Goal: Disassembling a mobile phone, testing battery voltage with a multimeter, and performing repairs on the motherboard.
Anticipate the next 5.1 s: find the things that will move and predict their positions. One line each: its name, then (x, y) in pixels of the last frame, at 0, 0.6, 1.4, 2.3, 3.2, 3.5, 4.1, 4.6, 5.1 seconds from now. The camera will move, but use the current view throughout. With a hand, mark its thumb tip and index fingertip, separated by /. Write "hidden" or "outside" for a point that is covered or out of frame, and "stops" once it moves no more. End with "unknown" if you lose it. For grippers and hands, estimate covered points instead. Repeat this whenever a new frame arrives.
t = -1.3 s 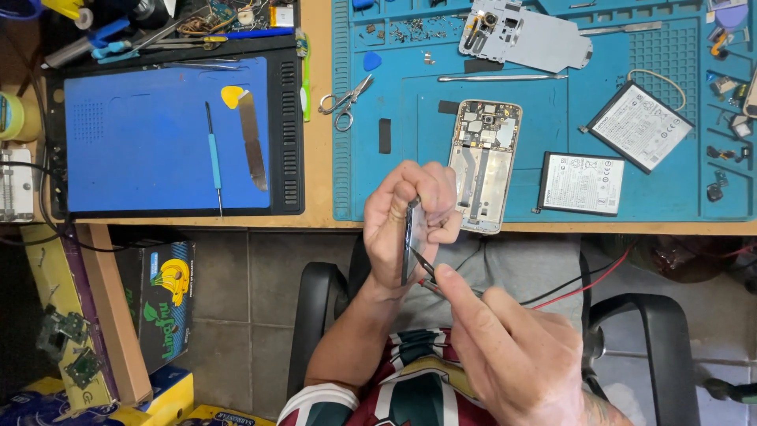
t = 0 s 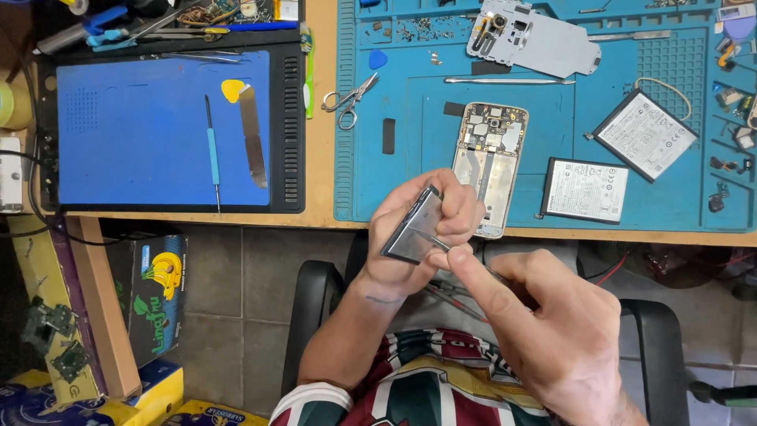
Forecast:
black phone battery with worn grey label: (414, 225) (413, 238) (416, 240) (420, 257) (472, 227) (471, 227) (490, 194) (494, 196) (498, 213)
metal scalpel: (440, 244) (455, 243) (455, 268) (549, 188) (503, 183) (509, 168) (602, 131) (563, 161) (563, 171)
left hand: (442, 194)/(446, 217) (439, 196)/(440, 233) (444, 200)/(444, 236) (450, 215)/(446, 250) (475, 213)/(467, 200) (471, 212)/(464, 190) (476, 218)/(492, 191) (482, 228)/(487, 190) (482, 235)/(486, 196)
right hand: (493, 281)/(463, 253) (505, 276)/(483, 249) (514, 295)/(486, 273) (601, 227)/(574, 204) (504, 222)/(502, 213) (521, 210)/(506, 196) (541, 177)/(559, 154) (515, 203)/(529, 182) (526, 205)/(539, 201)

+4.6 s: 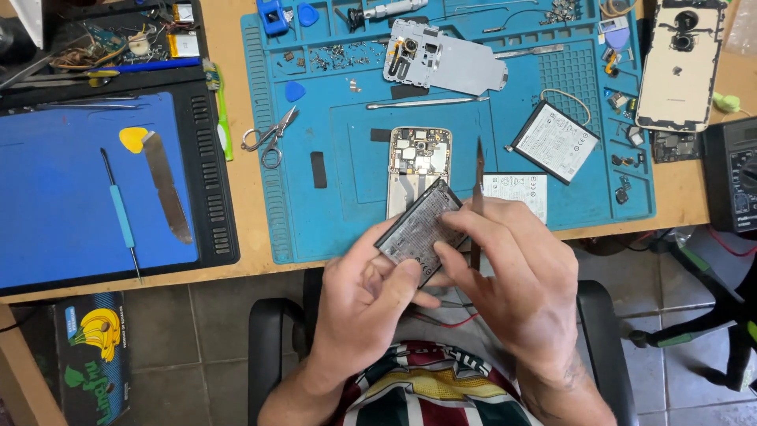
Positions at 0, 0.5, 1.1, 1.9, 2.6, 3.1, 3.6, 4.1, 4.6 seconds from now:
black phone battery with worn grey label: (422, 232) (429, 249) (425, 262) (434, 262) (433, 267) (436, 267) (436, 270) (432, 270) (445, 296)
metal scalpel: (478, 195) (480, 202) (484, 207) (493, 209) (530, 220) (542, 212) (495, 229) (488, 219) (539, 248)
left hand: (417, 265)/(417, 223) (417, 273)/(417, 230) (416, 278)/(416, 238) (429, 291)/(422, 246) (423, 289)/(423, 248) (424, 284)/(426, 243) (434, 296)/(427, 243) (432, 296)/(427, 242) (443, 321)/(437, 270)
right hand: (441, 240)/(451, 218) (453, 239)/(464, 233) (457, 246)/(464, 242) (463, 246)/(469, 249) (480, 253)/(490, 259) (481, 258)/(503, 251) (468, 259)/(470, 261) (466, 246)/(467, 252) (474, 281)/(495, 282)

